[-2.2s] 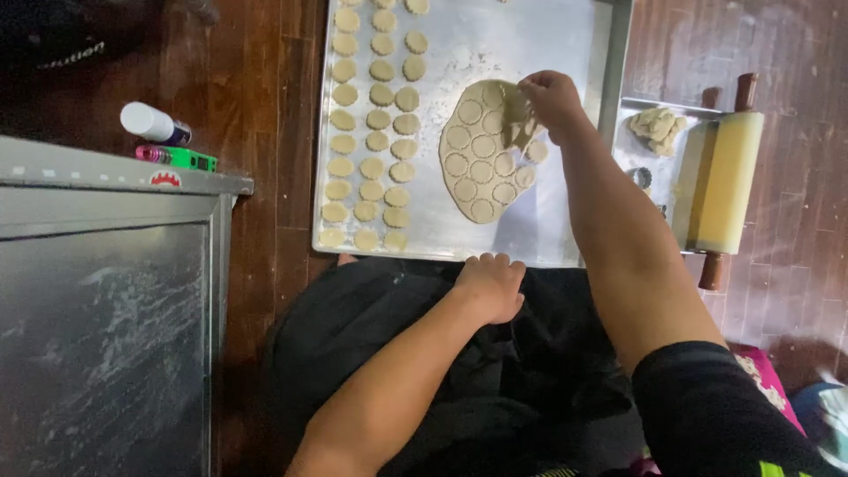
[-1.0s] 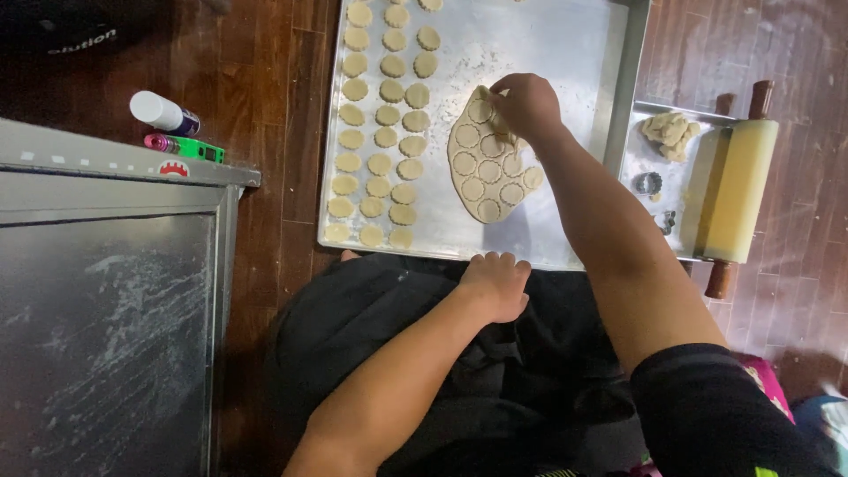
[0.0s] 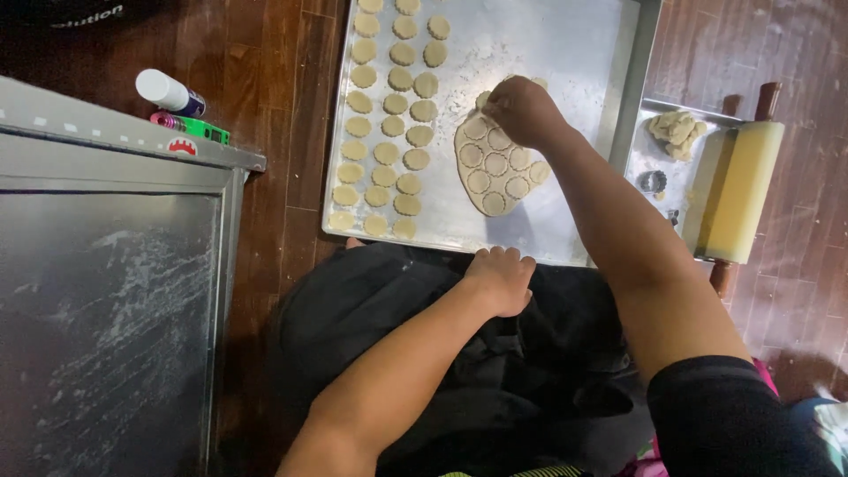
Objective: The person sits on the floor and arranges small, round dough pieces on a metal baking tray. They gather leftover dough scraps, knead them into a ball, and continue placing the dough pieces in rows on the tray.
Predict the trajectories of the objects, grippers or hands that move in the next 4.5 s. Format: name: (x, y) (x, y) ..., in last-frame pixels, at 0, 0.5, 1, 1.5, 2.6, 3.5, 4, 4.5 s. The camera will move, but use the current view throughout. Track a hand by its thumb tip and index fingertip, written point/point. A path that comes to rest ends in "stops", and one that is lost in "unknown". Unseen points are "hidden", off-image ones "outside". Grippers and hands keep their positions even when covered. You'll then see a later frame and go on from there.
leftover dough scraps: (493, 159) (491, 164) (498, 169) (497, 171) (500, 175) (512, 186) stops
left hand: (530, 290)/(526, 265) (529, 289)/(526, 260) (530, 289)/(527, 262) (531, 287)/(527, 264) (530, 290)/(526, 264) (490, 189)/(479, 184) (497, 175)/(491, 175) (493, 172)/(493, 161)
right hand: (488, 109)/(484, 103) (480, 117)/(465, 104) (525, 166)/(519, 161) (530, 170)/(535, 155) (520, 165)/(512, 139) (513, 169)/(515, 159) (528, 149)/(521, 137) (513, 176)/(510, 162)

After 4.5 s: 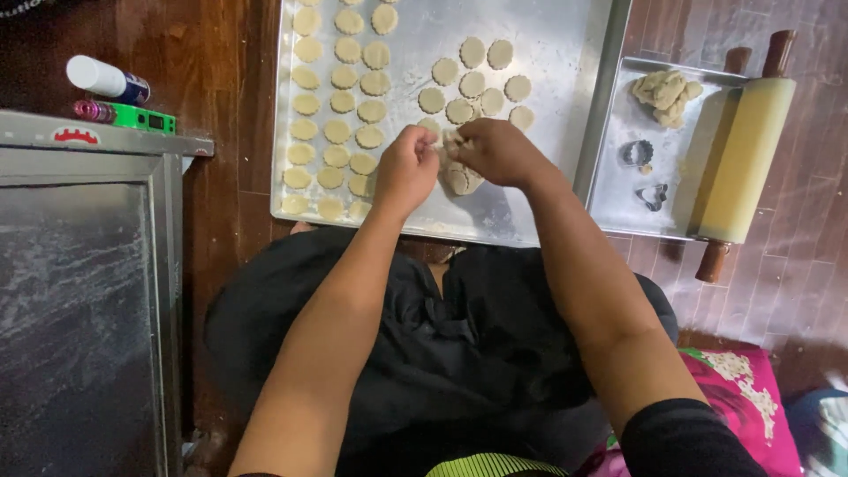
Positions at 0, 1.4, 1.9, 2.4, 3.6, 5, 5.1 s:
leftover dough scraps: (456, 162) (444, 171) (455, 150) (472, 140) (483, 131) hidden hidden
left hand: (429, 152)/(432, 139) (442, 198)/(437, 202) (447, 149)/(436, 168) (449, 168)/(445, 154) (465, 153)/(461, 156) (467, 140)/(465, 143) (457, 117)/(469, 128)
right hand: (457, 155)/(457, 139) (448, 168)/(446, 153) (454, 180)/(462, 150) (490, 146)/(492, 130) (491, 148)/(486, 111) unknown

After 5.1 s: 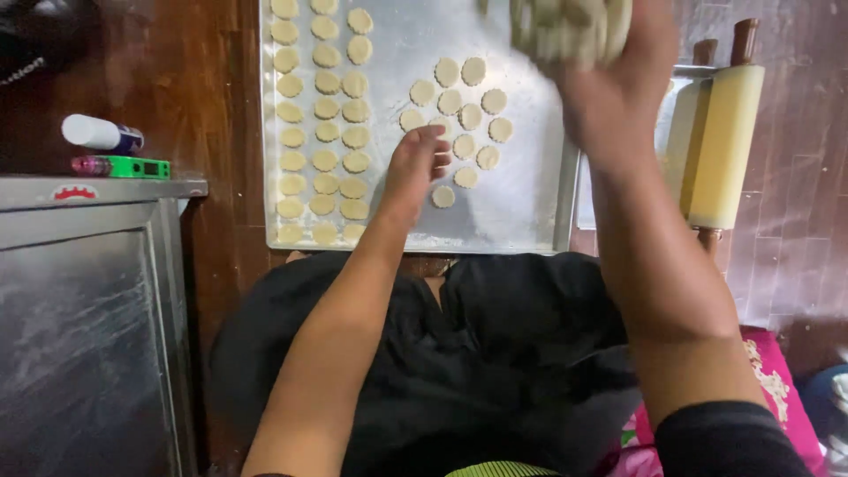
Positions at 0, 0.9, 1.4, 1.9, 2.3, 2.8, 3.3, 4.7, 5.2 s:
leftover dough scraps: hidden (564, 379) outside (664, 421) (578, 424) (461, 384) (456, 371) (542, 281) (484, 292)
left hand: (432, 134)/(447, 143) (569, 337)/(610, 315) (709, 412)/(743, 379) (683, 384)/(677, 400) (601, 402)/(595, 378) (432, 314)/(472, 317) (443, 317)/(460, 328) (519, 301)/(520, 287) (466, 326)/(452, 282)

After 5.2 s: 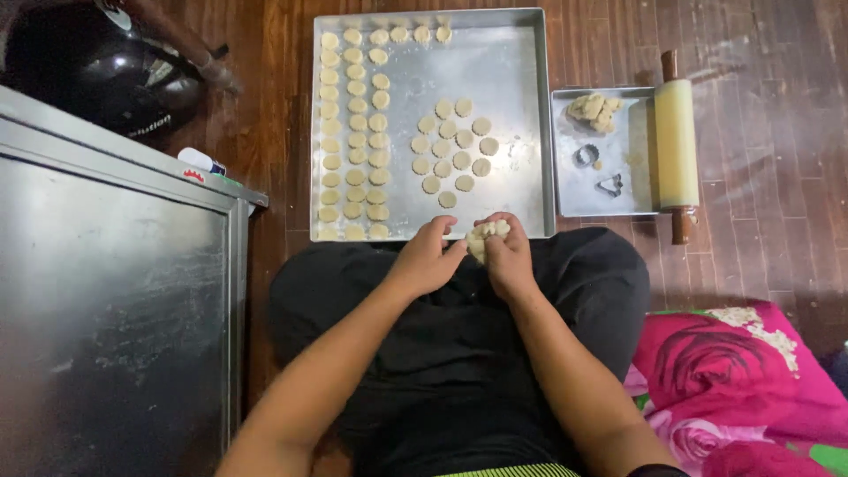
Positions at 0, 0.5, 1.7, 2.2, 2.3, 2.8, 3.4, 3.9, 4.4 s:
leftover dough scraps: (484, 240) (471, 229) hidden (461, 226) (460, 228) (465, 231) (458, 233) (467, 212) (463, 204)
left hand: (464, 241)/(455, 221) (460, 200)/(468, 223) (459, 196)/(460, 212) unknown
right hand: (488, 239)/(492, 218) (487, 220)/(465, 220) (479, 211)/(460, 219) (482, 199)/(467, 209) (481, 200)/(467, 209) (478, 211)/(468, 218) (490, 211)/(456, 214) (470, 217)/(480, 216) (466, 216)/(474, 201)

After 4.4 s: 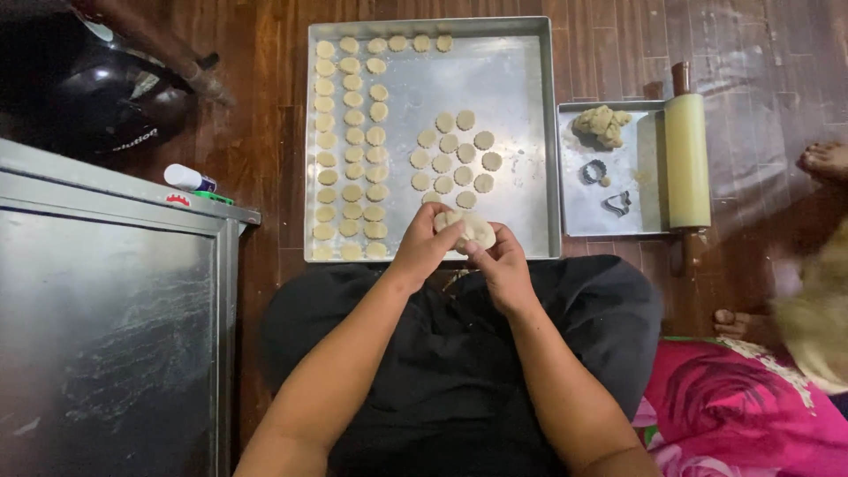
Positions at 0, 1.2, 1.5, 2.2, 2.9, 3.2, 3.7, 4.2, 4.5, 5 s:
leftover dough scraps: (465, 231) (476, 265) (484, 259) (479, 272) hidden hidden hidden hidden hidden hidden
left hand: (462, 226)/(455, 216) (470, 236)/(469, 265) (484, 248)/(470, 267) (477, 239)/(472, 263) (486, 246)/(474, 256) stops
right hand: (468, 243)/(476, 226) (488, 241)/(473, 261) (499, 244)/(476, 274) (502, 236)/(471, 252) (482, 244)/(463, 254) (488, 241)/(465, 261) (484, 237)/(464, 258) (482, 241)/(462, 252) (484, 244)/(465, 247) (487, 240)/(464, 254)

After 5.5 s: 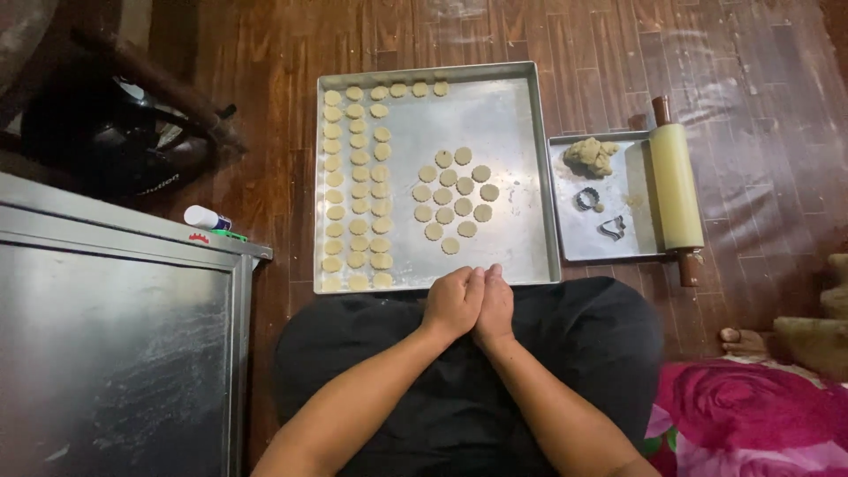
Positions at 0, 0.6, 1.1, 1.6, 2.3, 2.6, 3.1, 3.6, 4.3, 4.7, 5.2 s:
leftover dough scraps: hidden (481, 278) (481, 279) (482, 279) (471, 295) (479, 277) (447, 251) (409, 221) (355, 196) (317, 197) (332, 196)
left hand: (481, 269)/(474, 295) (473, 263)/(470, 280) (471, 263)/(465, 288) (476, 261)/(463, 273) (470, 258)/(465, 282) (463, 256)/(465, 273) (472, 263)/(470, 289) (378, 209)/(397, 203) (355, 195)/(346, 181) (284, 192)/(304, 180) (314, 186)/(317, 180)
right hand: (501, 268)/(474, 291) (499, 257)/(479, 277) (495, 264)/(473, 291) (502, 252)/(481, 275) (490, 261)/(469, 278) (492, 254)/(488, 255) (492, 261)/(474, 284) (516, 241)/(517, 241) (459, 271)/(467, 269) (454, 271)/(460, 261) (443, 253)/(445, 246)

